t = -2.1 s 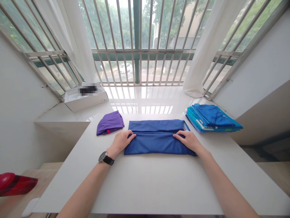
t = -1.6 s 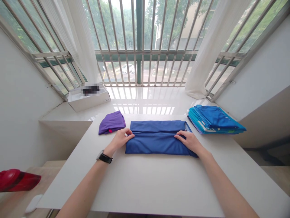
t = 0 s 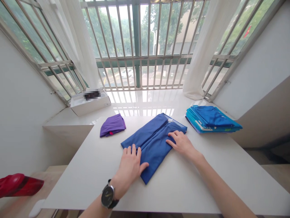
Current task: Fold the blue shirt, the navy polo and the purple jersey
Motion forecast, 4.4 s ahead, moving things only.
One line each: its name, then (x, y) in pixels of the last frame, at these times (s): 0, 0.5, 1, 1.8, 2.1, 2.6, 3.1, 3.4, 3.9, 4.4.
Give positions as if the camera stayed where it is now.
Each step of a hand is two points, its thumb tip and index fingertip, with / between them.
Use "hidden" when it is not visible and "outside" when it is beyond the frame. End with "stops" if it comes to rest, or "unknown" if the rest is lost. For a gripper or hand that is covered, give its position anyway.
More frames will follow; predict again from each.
navy polo shirt: (154, 144) (161, 153) (161, 171) (163, 175) (161, 172) (161, 170) (161, 171) (161, 170) (162, 170) (161, 168)
left hand: (149, 163)/(144, 148) (153, 212)/(156, 176) (138, 210)/(153, 204) (144, 194)/(145, 197) (145, 175)/(144, 174) (146, 176)/(150, 171) (152, 175)/(149, 175) (150, 172)/(151, 172) (156, 171)/(155, 171) (155, 213)/(161, 181)
right hand: (167, 139)/(168, 136) (174, 191)/(165, 170) (196, 217)/(176, 202) (190, 208)/(183, 196) (173, 178)/(182, 189) (176, 176)/(173, 172) (171, 178)/(175, 181) (172, 175)/(176, 178) (168, 176)/(168, 177) (175, 213)/(165, 180)

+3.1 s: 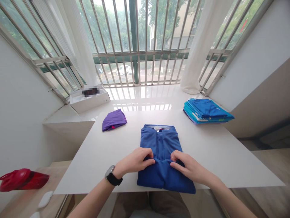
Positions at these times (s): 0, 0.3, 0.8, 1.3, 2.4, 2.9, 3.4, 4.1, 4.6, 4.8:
navy polo shirt: (162, 157) (162, 156) (163, 157) (162, 155) (161, 142) stops
left hand: (154, 161)/(152, 161) (153, 158)/(153, 159) (157, 158)/(157, 158) (158, 190)/(162, 165) (160, 125)/(158, 128) (164, 126)/(163, 127) (164, 129)/(168, 126) (162, 124)/(164, 121) (159, 123)/(160, 120) (162, 119)/(160, 119)
right hand: (171, 162)/(174, 165) (172, 160)/(175, 162) (168, 161)/(169, 163) (175, 190)/(166, 165) (163, 123)/(161, 120) (166, 123)/(163, 119) (164, 122)/(167, 119) (169, 123)/(167, 119) (164, 124)/(165, 117) (164, 125)/(165, 120)

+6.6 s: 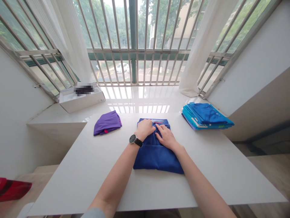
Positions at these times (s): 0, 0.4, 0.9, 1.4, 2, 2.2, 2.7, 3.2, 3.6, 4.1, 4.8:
navy polo shirt: (156, 147) (156, 146) (155, 147) (157, 166) (157, 165) (156, 161) (155, 163) (155, 162) (154, 161) (159, 161) (159, 141)
left hand: (152, 128)/(150, 128) (153, 127)/(150, 131) (144, 181)/(149, 154) (139, 206)/(151, 184) (139, 178)/(143, 174) (138, 162)/(139, 165) (135, 151)/(138, 153) (135, 148)/(135, 153) (135, 148)/(134, 153) (147, 156)/(148, 146) (159, 145)/(158, 132)
right hand: (156, 133)/(155, 125) (158, 131)/(155, 124) (164, 179)/(159, 152) (180, 199)/(163, 178) (182, 209)/(169, 174) (178, 187)/(170, 177) (173, 159)/(167, 155) (172, 154)/(169, 152) (172, 151)/(171, 157) (171, 150)/(172, 149) (158, 144)/(157, 132)

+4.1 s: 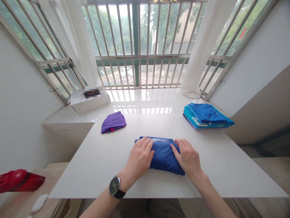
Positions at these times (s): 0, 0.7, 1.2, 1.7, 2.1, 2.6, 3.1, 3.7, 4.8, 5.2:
navy polo shirt: (161, 155) (162, 139) (162, 137) (153, 142) (154, 145) (155, 146) (155, 136) (159, 143) (158, 136) (161, 138)
left hand: (150, 150)/(151, 142) (161, 142)/(160, 130) (159, 142)/(159, 128) (161, 140)/(157, 126) (164, 149)/(160, 131) (159, 166)/(158, 137) (171, 155)/(161, 134) (153, 137)/(153, 126) (140, 128)/(144, 129) (145, 126)/(146, 126)
right hand: (172, 146)/(174, 145) (160, 141)/(159, 131) (162, 144)/(168, 131) (159, 160)/(160, 160) (154, 127)/(152, 122) (152, 132)/(157, 123) (159, 129)/(156, 127) (156, 134)/(152, 132) (160, 140)/(157, 129) (168, 128)/(169, 128)

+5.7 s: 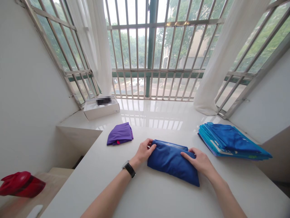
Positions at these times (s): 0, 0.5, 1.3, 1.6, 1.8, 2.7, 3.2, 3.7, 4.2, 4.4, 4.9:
navy polo shirt: (172, 161) (172, 161) (173, 161) (173, 161) (173, 160) (173, 161) (170, 159) (174, 161) (175, 165) (176, 169) (189, 180)
left hand: (156, 145)/(156, 144) (155, 143)/(154, 147) (156, 143)/(154, 148) (156, 143)/(153, 148) (156, 143)/(154, 146) (155, 144)/(154, 140) (163, 155)/(163, 143) (159, 148)/(152, 140) (161, 157)/(155, 145) (161, 162)/(158, 145) (167, 172)/(165, 160)
right hand: (182, 153)/(188, 155) (185, 150)/(190, 157) (186, 152)/(190, 160) (186, 152)/(190, 160) (187, 151)/(190, 159) (190, 150)/(196, 153) (176, 162)/(183, 150) (185, 157)/(192, 152) (187, 160)/(189, 157) (191, 165)/(192, 160) (204, 173)/(201, 163)

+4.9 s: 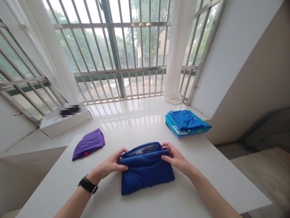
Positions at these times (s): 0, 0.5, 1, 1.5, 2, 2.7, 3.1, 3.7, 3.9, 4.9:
navy polo shirt: (146, 168) (192, 115) (186, 117) (182, 118) stops
purple jersey: (89, 144) (89, 144) (89, 144) (89, 144) (89, 144) (114, 145) (133, 155) (123, 158) (126, 157) (139, 155)
left hand: (129, 168)/(129, 157) (176, 115)/(172, 110) (175, 114)/(169, 109) (188, 120)/(182, 113) (163, 133)/(160, 122) (115, 154)/(116, 154) (126, 152)/(128, 152) unknown
right hand: (161, 157)/(161, 149) (202, 102)/(198, 101) (192, 111)/(193, 110) (181, 113)/(182, 110) (183, 109)/(185, 105) (136, 152)/(133, 150) (137, 149)/(139, 138) (130, 169)/(129, 151) (134, 158)/(131, 155) (144, 166)/(146, 172)

